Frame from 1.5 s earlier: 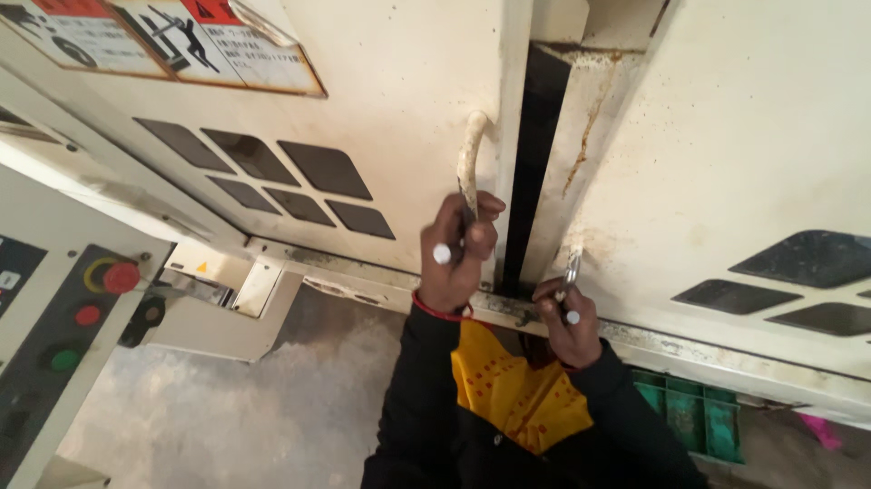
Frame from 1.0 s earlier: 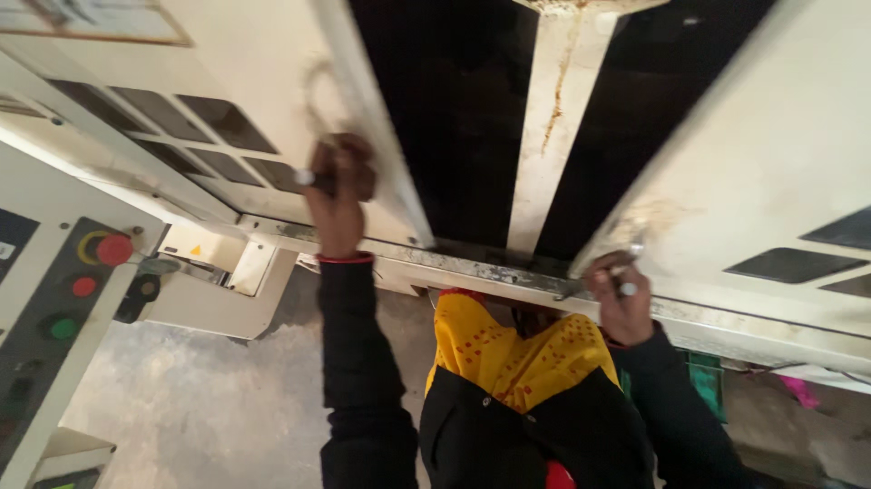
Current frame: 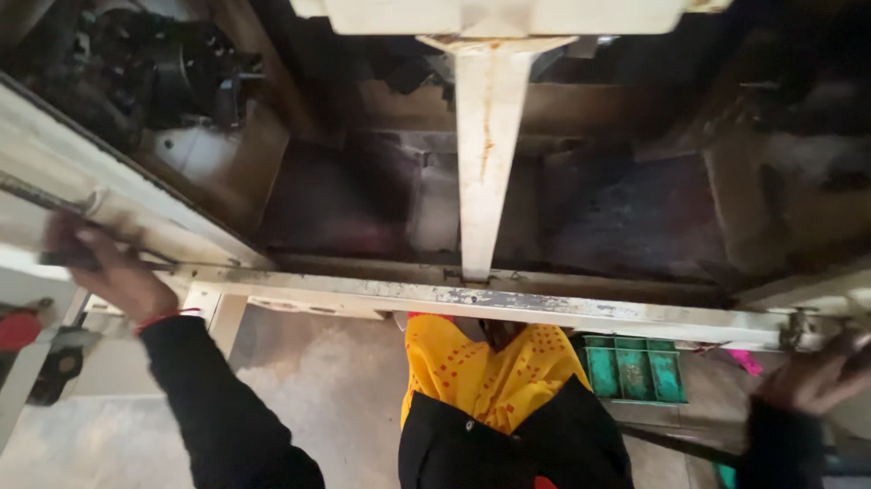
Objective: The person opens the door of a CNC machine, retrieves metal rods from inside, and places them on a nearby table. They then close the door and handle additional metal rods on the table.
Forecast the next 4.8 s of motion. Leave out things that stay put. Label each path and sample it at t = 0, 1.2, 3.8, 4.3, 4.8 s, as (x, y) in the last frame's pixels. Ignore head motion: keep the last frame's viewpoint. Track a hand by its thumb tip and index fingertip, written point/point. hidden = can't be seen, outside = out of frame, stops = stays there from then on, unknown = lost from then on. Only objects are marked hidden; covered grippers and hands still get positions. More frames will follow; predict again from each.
cream sliding machine door with warning labels: (82, 190) (338, 202) stops
steel rod: (102, 261) (252, 124) (330, 249) (325, 246) (315, 243)
steel rod: (833, 364) (433, 282) hidden hidden hidden
steel rod: (250, 76) (250, 76) (323, 243) (318, 239) (307, 236)
left hand: (90, 231)/(70, 218) (263, 116)/(261, 98) (328, 260)/(318, 232) (323, 260)/(315, 229) (317, 250)/(312, 230)
right hand: (830, 345)/(833, 327) (430, 283)/(425, 269) unknown

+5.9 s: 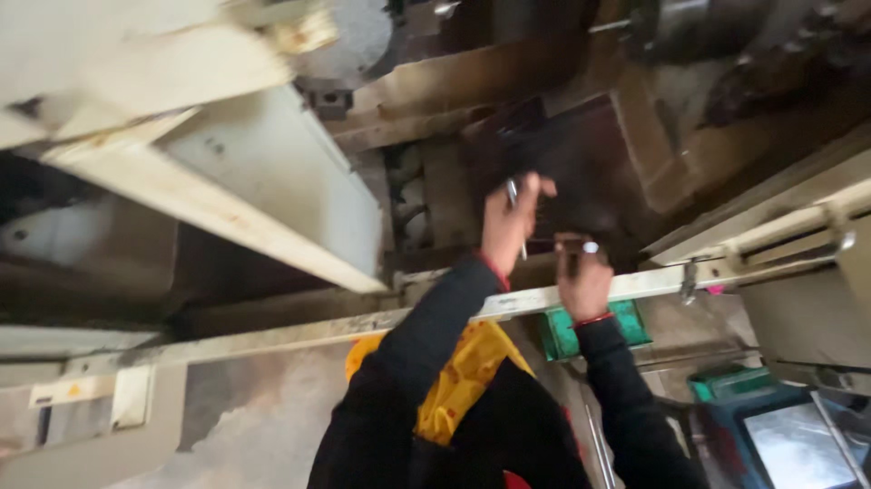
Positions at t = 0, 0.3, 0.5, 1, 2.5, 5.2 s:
steel rod: (585, 253) (560, 256) (561, 256) (559, 251) hidden hidden
steel rod: (517, 217) (588, 94) (583, 79) (584, 73) (475, 283) (475, 281)
steel rod: (610, 26) (610, 26) (610, 26) (608, 22) (479, 278) (478, 279)
left hand: (539, 182)/(551, 185) (599, 21)/(606, 39) (587, 9)/(593, 27) (570, 5)/(586, 8) (475, 288)/(480, 264) (475, 284)/(474, 264)
right hand: (556, 253)/(555, 244) (552, 265)/(567, 236) (554, 270)/(572, 234) (551, 252)/(564, 233) (594, 51)/(561, 22) outside

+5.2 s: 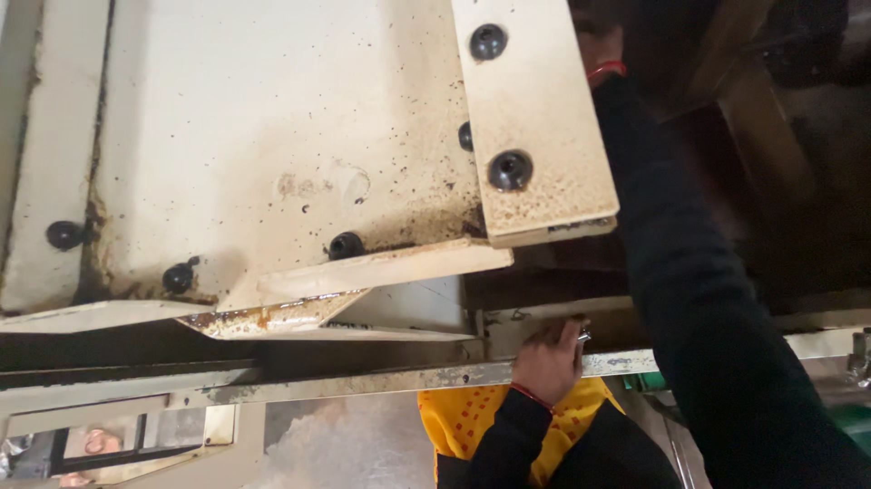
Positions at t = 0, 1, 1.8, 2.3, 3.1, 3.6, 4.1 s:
cream sliding machine door with warning labels: (109, 380) (109, 380) (109, 380) (109, 380) (137, 420) (136, 462) (225, 418)
cream sliding machine door with windows: hidden hidden (540, 404) (522, 383) (558, 359) (569, 344) (580, 329)
steel rod: (578, 338) (583, 338) hidden hidden hidden outside (363, 463)
steel rod: (580, 333) (586, 334) hidden hidden hidden (202, 484) (368, 458)
left hand: (579, 341)/(577, 318) (582, 343)/(585, 321) outside outside (67, 428)/(68, 428) (209, 478)/(218, 465) (377, 471)/(385, 455)

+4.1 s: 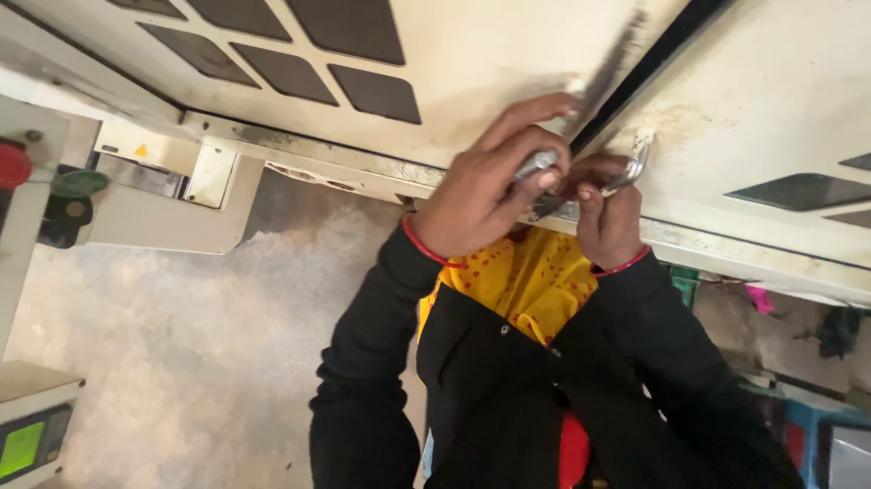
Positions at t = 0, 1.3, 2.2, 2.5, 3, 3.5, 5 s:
cream sliding machine door with warning labels: (367, 75) (399, 72) stops
cream sliding machine door with windows: (769, 136) (769, 101) stops
steel rod: (531, 166) (583, 273) outside outside outside outside outside
steel rod: (540, 162) (562, 251) (666, 232) (655, 230) (656, 234) (655, 236) (667, 230)
left hand: (554, 171)/(553, 167) (573, 263)/(587, 254) (663, 239)/(678, 226) (648, 237)/(663, 218) (651, 239)/(667, 222) (653, 240)/(664, 224) (664, 236)/(673, 234)
right hand: (584, 184)/(575, 172) (595, 290)/(584, 286) outside outside outside outside (868, 484)/outside

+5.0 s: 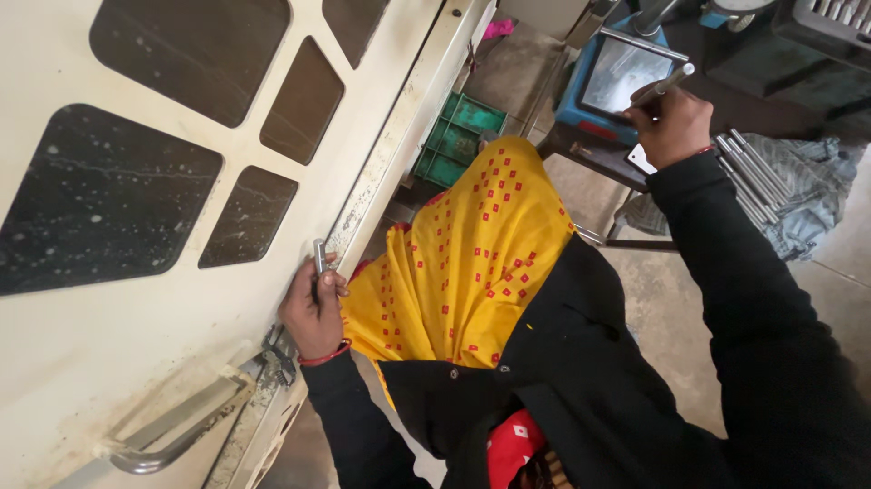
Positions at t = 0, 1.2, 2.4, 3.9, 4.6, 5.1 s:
steel rod: (660, 88) (667, 58) (466, 288) (413, 309) (413, 311) (439, 291)
steel rod: (321, 265) (320, 266) (471, 265) (667, 60) (666, 54) (539, 175)
left hand: (326, 271)/(329, 256) (327, 272)/(328, 255) (465, 258)/(478, 244) (390, 280)/(397, 271) (390, 283)/(398, 273) (419, 267)/(431, 248)
right hand: (629, 109)/(641, 105) (641, 81)/(652, 76) (479, 293)/(473, 278) (639, 85)/(650, 79) (641, 76)/(652, 69) (535, 199)/(530, 198)

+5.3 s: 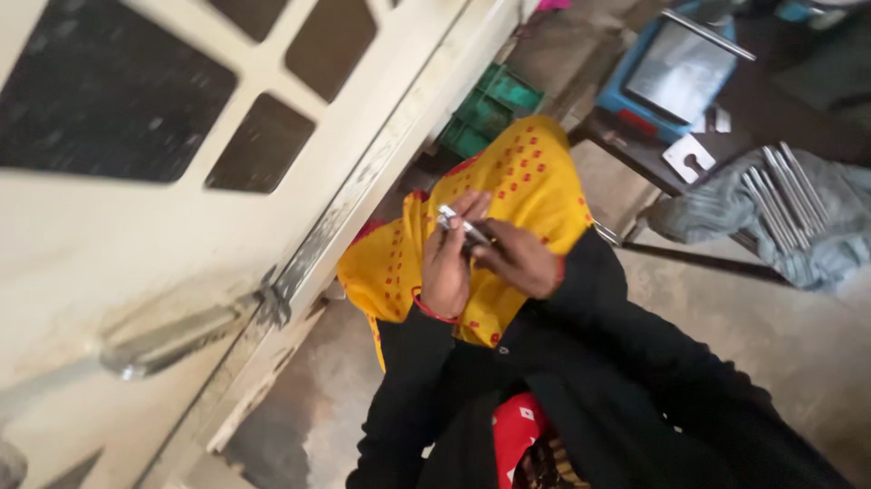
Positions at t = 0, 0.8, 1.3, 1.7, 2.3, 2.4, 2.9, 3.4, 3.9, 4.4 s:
steel rod: (460, 228) (686, 178) (640, 201) (484, 262) (447, 292) (448, 290) (439, 282) (454, 291) (439, 289) (449, 293)
steel rod: (471, 230) (702, 174) (651, 196) (494, 256) (459, 268) (458, 266) (451, 271) (458, 267) (449, 274) (455, 270)
square slotted metal gauge plate: (689, 159) (708, 145) (671, 171) (456, 247) (374, 311) (376, 311) (379, 312) (384, 303) (374, 318) (387, 310)
left hand: (455, 220)/(473, 197) (485, 221)/(498, 211) (482, 228)/(497, 220) (447, 238)/(461, 218) (406, 257)/(435, 265) (409, 256)/(435, 264) (403, 257)/(428, 268) (407, 255)/(434, 268) (401, 262)/(432, 276) (416, 256)/(442, 273)
right hand: (478, 255)/(479, 233) (671, 195)/(703, 184) (630, 218)/(645, 205) (495, 275)/(489, 251) (464, 291)/(462, 281) (464, 292)/(462, 281) (453, 294)/(455, 285) (450, 303)/(457, 292) (452, 293)/(447, 275) (453, 304)/(454, 280)

